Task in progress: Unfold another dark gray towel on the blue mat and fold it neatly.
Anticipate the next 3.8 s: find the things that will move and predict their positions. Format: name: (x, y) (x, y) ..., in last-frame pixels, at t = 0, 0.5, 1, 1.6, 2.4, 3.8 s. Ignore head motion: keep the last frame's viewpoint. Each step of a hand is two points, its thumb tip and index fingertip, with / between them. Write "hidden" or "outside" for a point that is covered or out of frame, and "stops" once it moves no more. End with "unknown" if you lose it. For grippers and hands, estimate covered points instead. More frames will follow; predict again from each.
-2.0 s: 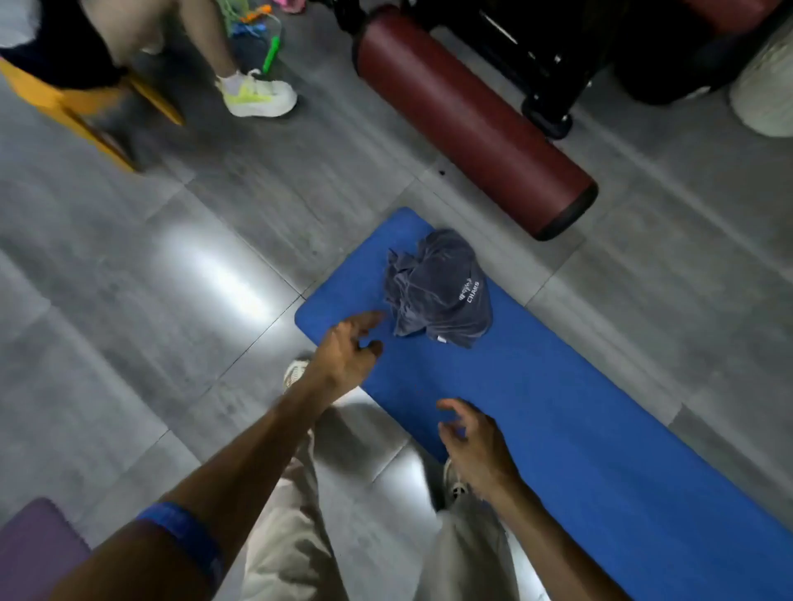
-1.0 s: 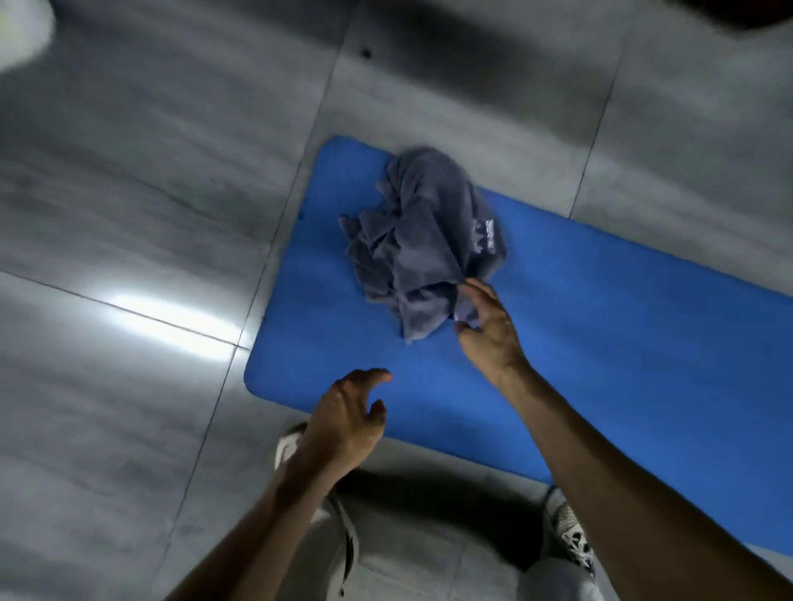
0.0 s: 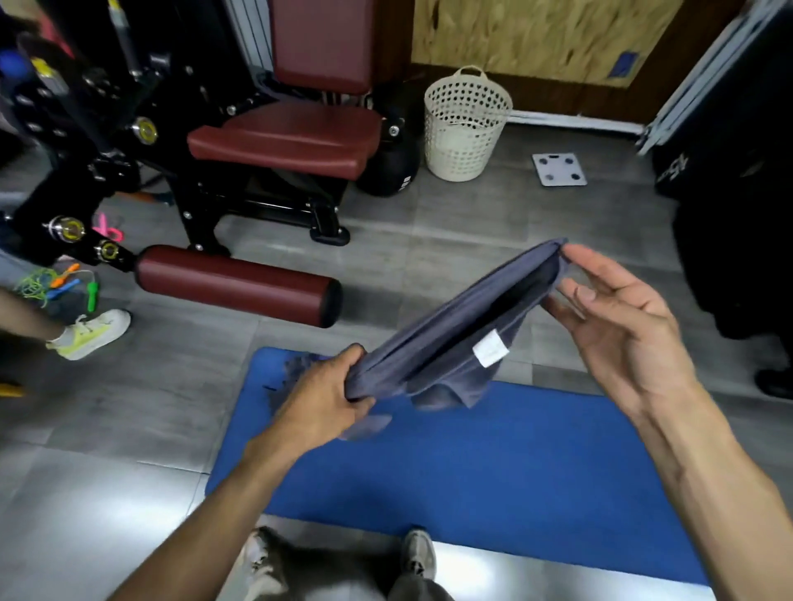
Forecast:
dark gray towel with white logo: (456, 341) (459, 509) (534, 525) outside outside (771, 581)
left hand: (371, 401)/(359, 382) (520, 476)/(526, 474) (390, 543)/(416, 538) outside outside outside
right hand: (569, 300)/(554, 254) (565, 530)/(563, 454) outside outside outside outside

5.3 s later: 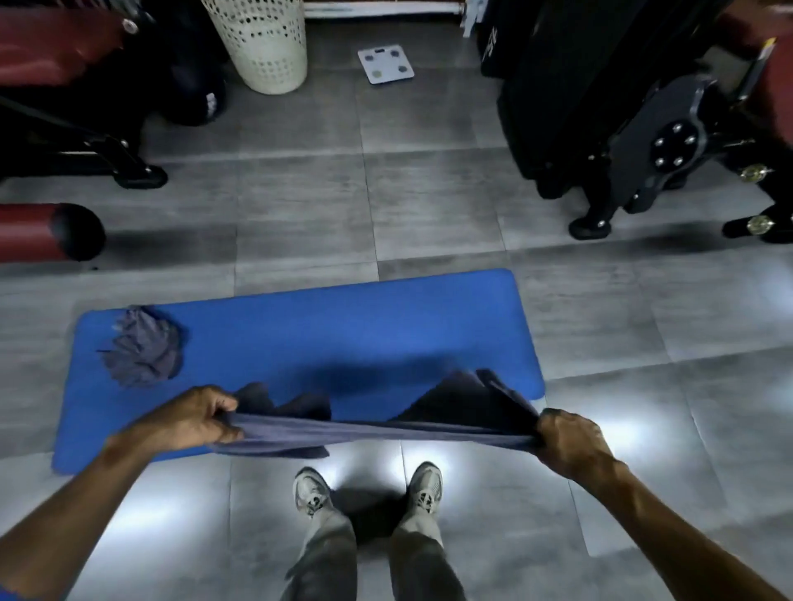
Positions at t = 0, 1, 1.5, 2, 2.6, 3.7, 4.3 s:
dark gray towel with white logo: (403, 424) (361, 293) (367, 343) (367, 364) (378, 360) (378, 361) (340, 376)
left hand: (241, 439)/(213, 425) (262, 311)/(262, 309) (310, 394)/(306, 392) (345, 403)/(340, 400) (397, 382)/(397, 358) (391, 384)/(389, 365) (269, 408)/(263, 407)
right hand: (525, 439)/(539, 432) (456, 294)/(457, 294) (441, 369)/(441, 367) (448, 367)/(450, 357) (493, 388)/(496, 387) (387, 347)/(385, 339) (274, 331)/(270, 323)

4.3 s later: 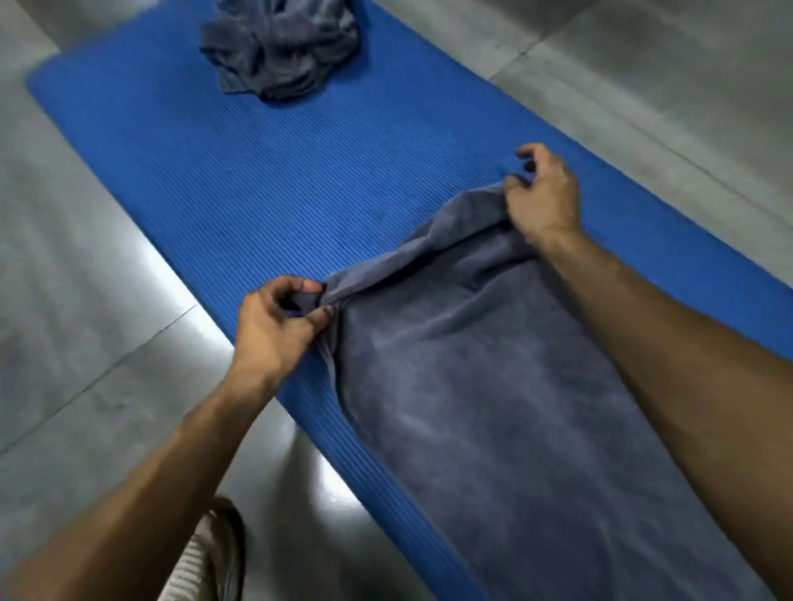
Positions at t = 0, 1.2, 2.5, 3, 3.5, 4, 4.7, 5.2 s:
dark gray towel with white logo: (533, 427) (518, 401) (627, 484) (627, 484) (597, 415) (605, 511) (647, 530) (721, 600)
left hand: (328, 309)/(320, 293) (311, 337)/(309, 326) outside (548, 519)/(556, 498) (316, 309)/(304, 286) (460, 502)/(485, 473) outside outside
right hand: (510, 176)/(518, 155) (486, 180)/(479, 180) outside outside (473, 393)/(463, 381) (530, 274)/(559, 265) (692, 363)/(707, 332) outside

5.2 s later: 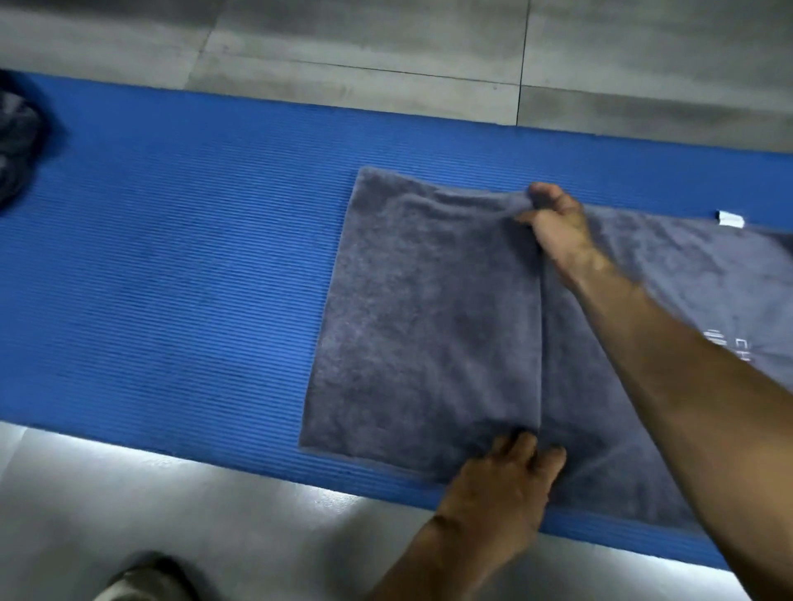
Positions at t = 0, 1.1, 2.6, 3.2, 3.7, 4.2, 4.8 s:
dark gray towel with white logo: (545, 353) (452, 307) (444, 325) (487, 335) (505, 338) stops
left hand: (549, 515)/(552, 463) (184, 412)/(171, 389) (389, 479)/(383, 444) (632, 522)/(625, 510) (715, 560)/(721, 550) (726, 554)/(744, 547) (508, 248)/(509, 213)
right hand: (514, 213)/(520, 196) (236, 238)/(239, 235) (377, 196)/(385, 184) (599, 186)/(602, 171) (695, 196)/(694, 190) (679, 239)/(682, 220) (583, 290)/(603, 262)

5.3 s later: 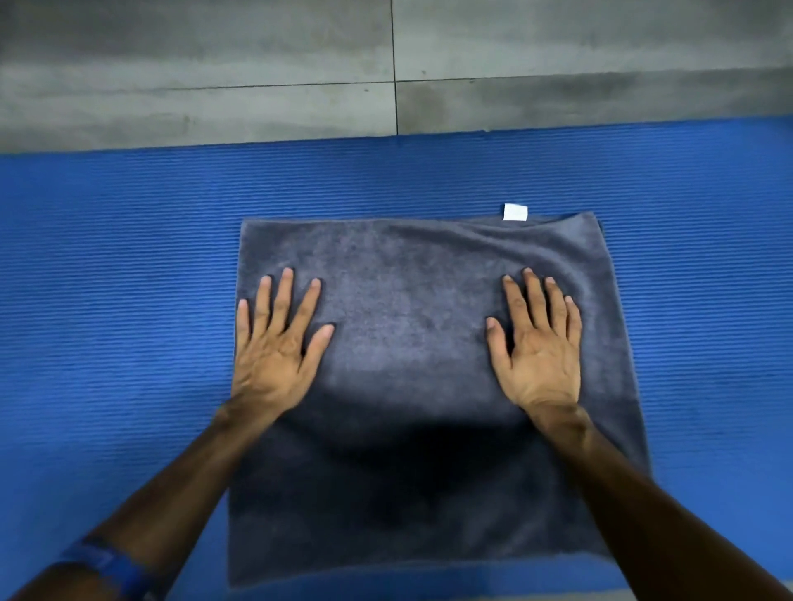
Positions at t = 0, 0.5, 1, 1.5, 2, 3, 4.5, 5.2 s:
dark gray towel with white logo: (431, 384) (431, 384) (431, 384) (427, 384) (423, 388) (431, 369) (419, 479) (423, 440)
left hand: (328, 330)/(311, 285) (313, 533)/(308, 477) (261, 575)/(270, 523) (248, 550)/(242, 541) (239, 582)/(238, 573) (252, 550)/(283, 484) (232, 506)/(228, 510) (212, 396)/(212, 378)
right hand: (494, 320)/(513, 281) (492, 319)/(512, 277) (617, 532)/(647, 498) (642, 521)/(648, 531) (641, 546)/(668, 539) (598, 525)/(582, 472) (617, 501)/(611, 475) (599, 373)/(607, 358)

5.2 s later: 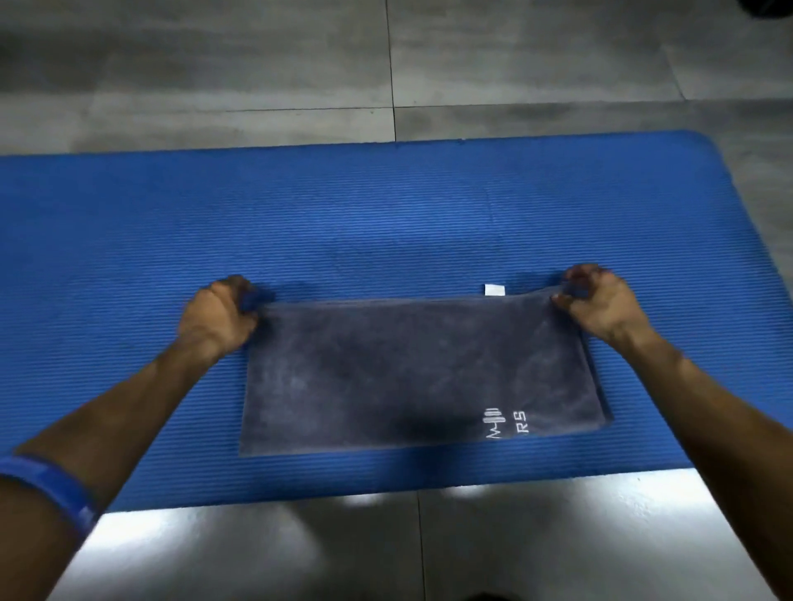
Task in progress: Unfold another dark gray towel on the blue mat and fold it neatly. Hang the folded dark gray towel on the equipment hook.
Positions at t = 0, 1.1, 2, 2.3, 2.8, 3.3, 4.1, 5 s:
dark gray towel with white logo: (419, 369) (413, 371) (488, 360) (496, 362) (521, 362) (505, 366) (530, 318) hidden
left hand: (250, 317)/(250, 305) (275, 367)/(269, 316) (437, 441)/(436, 373) (452, 418)/(461, 380) (469, 414)/(475, 383) (470, 366)/(464, 304) (431, 333)/(435, 335) unknown
right hand: (555, 299)/(561, 289) (512, 347)/(520, 309) (387, 343)/(409, 300) (553, 333)/(550, 295) (583, 340)/(577, 306) (540, 331)/(543, 296) (547, 366)/(537, 328) unknown

